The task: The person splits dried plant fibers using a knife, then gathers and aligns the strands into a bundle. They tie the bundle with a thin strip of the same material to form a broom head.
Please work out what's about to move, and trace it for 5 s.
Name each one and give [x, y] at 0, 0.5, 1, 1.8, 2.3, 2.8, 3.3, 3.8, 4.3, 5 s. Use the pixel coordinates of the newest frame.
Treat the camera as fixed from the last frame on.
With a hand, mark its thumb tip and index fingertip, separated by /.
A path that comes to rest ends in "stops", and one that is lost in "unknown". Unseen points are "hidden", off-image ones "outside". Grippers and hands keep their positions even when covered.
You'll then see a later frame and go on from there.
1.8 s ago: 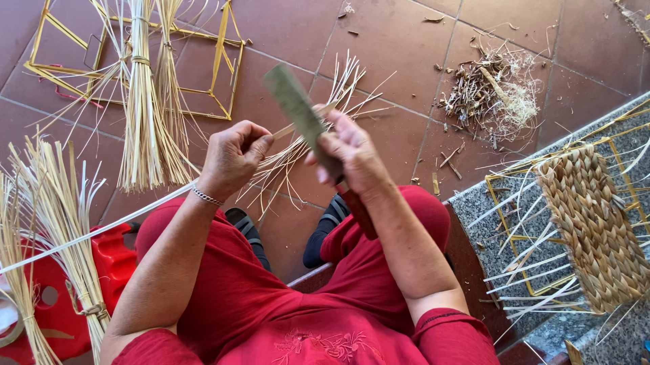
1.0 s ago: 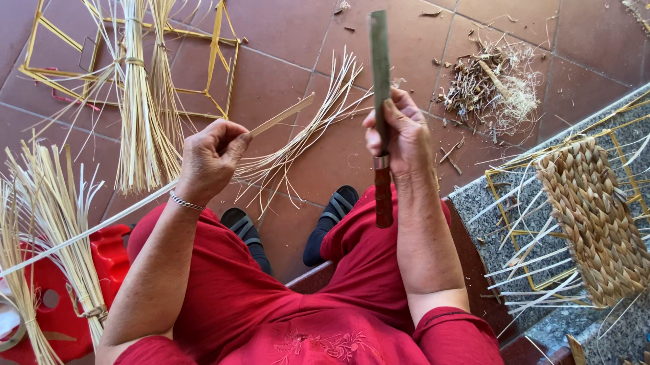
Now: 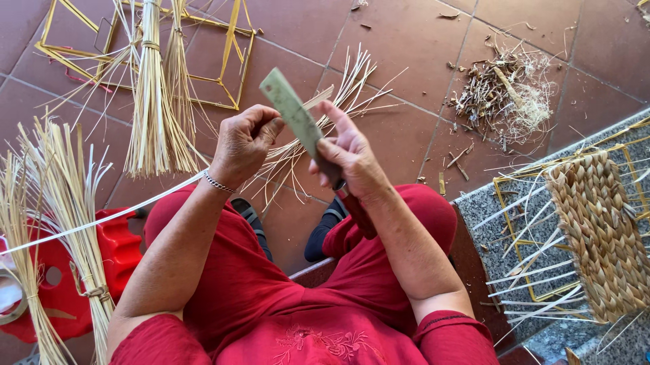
cleaver knife with wooden handle: [317, 148] [310, 151] [368, 140] [359, 146] [358, 141] [328, 169] [322, 175] [319, 175] [377, 158] [368, 169]
long flat fiber strip: [168, 192] [168, 194] [191, 173] [213, 128] [205, 125] [210, 128] [217, 124] [221, 124] [235, 142] [241, 159]
left hand: [280, 122]/[281, 122] [286, 115]/[289, 117] [294, 124]/[295, 120] [311, 126]/[309, 119] [307, 147]/[302, 133] [302, 166]/[302, 153] [302, 180]/[304, 164] [306, 182]/[306, 167] [300, 163]/[305, 146] [306, 177]/[308, 167]
right hand: [322, 139]/[323, 104] [316, 146]/[306, 115] [375, 115]/[370, 96] [346, 144]/[345, 120] [377, 151]/[333, 126] [361, 178]/[332, 196] [351, 195]/[317, 169] [347, 191]/[320, 169] [348, 206]/[329, 158] [330, 187]/[316, 163]

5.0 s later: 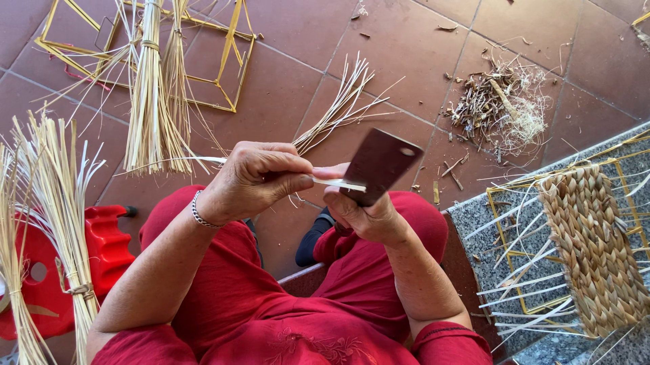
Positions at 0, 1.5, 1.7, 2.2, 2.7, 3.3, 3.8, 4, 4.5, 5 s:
cleaver knife with wooden handle: [372, 177] [408, 153] [430, 156] [339, 143] [317, 124] [423, 46] [544, 51] [549, 72] [377, 99] [373, 102]
long flat fiber strip: [244, 165] [295, 158] [310, 116] [374, 74] [352, 29] [382, 103] [286, 165] [278, 96] [331, 86] [323, 92]
split-off fiber strip: hidden hidden hidden hidden hidden hidden hidden [284, 146] [357, 85] [338, 119]
left hand: [309, 184]/[311, 174] [316, 165]/[320, 153] [320, 153]/[320, 132] [327, 168]/[342, 180] [318, 152]/[323, 161] [281, 223]/[276, 236] [183, 276]/[187, 279] [215, 229]/[223, 225] [282, 176]/[288, 174] [275, 172]/[280, 178]
right hand: [333, 194]/[319, 170] [351, 178]/[332, 154] [367, 169]/[366, 129] [336, 149]/[386, 91] [335, 162]/[354, 128] [431, 75]/[435, 65] [551, 60]/[543, 69] [600, 63]/[548, 66] [350, 99]/[344, 107] [345, 111]/[345, 113]

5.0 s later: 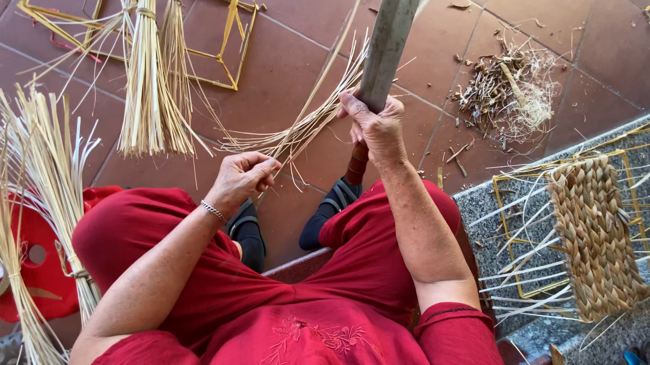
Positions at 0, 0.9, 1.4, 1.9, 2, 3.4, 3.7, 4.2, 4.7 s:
cleaver knife with wooden handle: [376, 86] [326, 96] [294, 154] [309, 137] [315, 132] [326, 115] [361, 106] [414, 92] [443, 90]
long flat fiber strip: [323, 76] [305, 87] [349, 77] [372, 69] [372, 70] [320, 116] [325, 114] [290, 120] [238, 87]
split-off fiber strip: [340, 106] [331, 119] stops
left hand: [273, 161]/[279, 167] [276, 137]/[280, 141] [283, 145]/[287, 139] [280, 152]/[285, 153] [277, 156]/[282, 155] [275, 139]/[275, 138] [245, 149]/[248, 147] [192, 151]/[195, 145] [167, 121]/[167, 118]
right hand: [346, 97]/[346, 99] [341, 110]/[334, 115] [301, 153]/[294, 132] [318, 137]/[312, 123] [326, 131]/[322, 119] [334, 116]/[336, 109] [371, 104]/[375, 99] [421, 88]/[421, 84] [459, 73]/[454, 49]

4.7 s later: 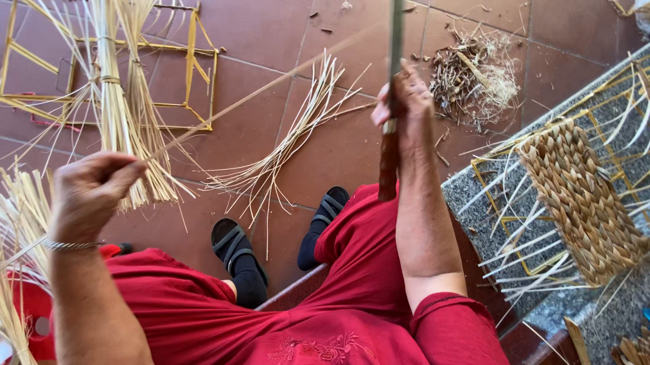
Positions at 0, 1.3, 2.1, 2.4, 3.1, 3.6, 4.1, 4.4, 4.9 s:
cleaver knife with wooden handle: [392, 91] [316, 120] [301, 148] [295, 150] [347, 111] [374, 99] [422, 94] [298, 136] [282, 146]
long flat fiber strip: [203, 124] [242, 112] [329, 80] [337, 77] [332, 106] [301, 137] [213, 138] [287, 90] [335, 71]
left hand: [140, 168]/[140, 165] [169, 85]/[173, 76] [269, 166]/[267, 160] [264, 168]/[263, 162] [243, 192]/[243, 185] [204, 202]/[204, 195] [204, 162]/[204, 163] [251, 146]/[252, 146] [265, 168]/[270, 167]
right hand: [401, 74]/[393, 52] [323, 111]/[309, 90] [302, 141]/[297, 125] [299, 147]/[295, 133] [352, 107]/[353, 94] [384, 96]/[386, 82] [429, 85]/[419, 61] [308, 139]/[301, 109] [294, 147]/[281, 125]

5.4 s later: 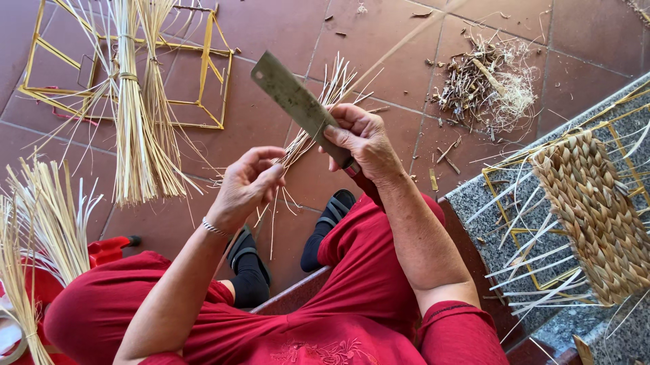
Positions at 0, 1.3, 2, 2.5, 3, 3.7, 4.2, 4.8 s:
cleaver knife with wooden handle: [318, 125] [374, 102] [317, 140] [331, 125] [314, 136] [327, 124] [350, 104] [409, 117]
long flat fiber strip: [357, 81] [351, 105] [365, 84] [366, 91] [356, 94] [349, 106] [332, 132] [329, 108]
left hand: [279, 166]/[285, 159] [296, 147]/[300, 141] [309, 136]/[313, 143] [306, 148]/[310, 159] [308, 144]/[311, 156] [303, 154]/[306, 165] [293, 164]/[296, 175] [298, 148]/[304, 154]
right hand: [328, 128]/[319, 115] [378, 103]/[371, 79] [328, 141]/[315, 125] [345, 126]/[332, 113] [331, 142]/[318, 128] [340, 130]/[328, 119] [366, 110]/[358, 100] [429, 92]/[410, 70]

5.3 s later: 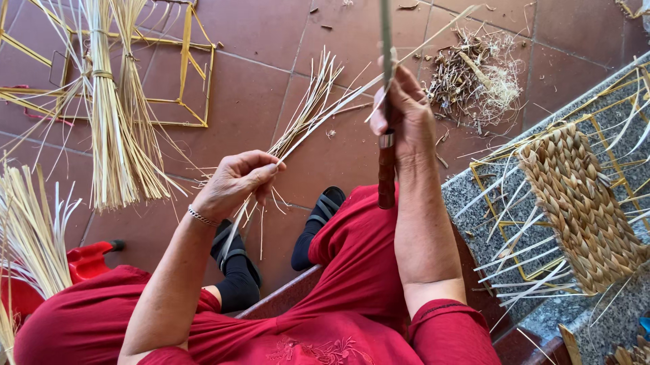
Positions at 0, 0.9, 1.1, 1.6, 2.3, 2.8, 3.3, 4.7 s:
cleaver knife with wooden handle: [387, 96] [333, 111] [365, 97] [416, 86] [295, 133] [316, 114] [350, 92] [439, 80]
long flat fiber strip: [340, 106] [345, 99] [338, 112] [230, 130] [302, 113] [295, 136] [273, 154] [304, 127]
left hand: [275, 164]/[283, 166] [259, 169]/[267, 165] [240, 177]/[248, 172] [184, 177]/[187, 172] [270, 150]/[273, 147] [250, 179]/[253, 173] [211, 201]/[214, 193] [321, 147]/[321, 138]
right hand: [391, 79]/[381, 59] [347, 110]/[344, 102] [374, 95]/[371, 89] [426, 70]/[421, 66] [300, 127]/[293, 123] [325, 113]/[322, 113] [358, 93]/[356, 94] [460, 58]/[453, 47]

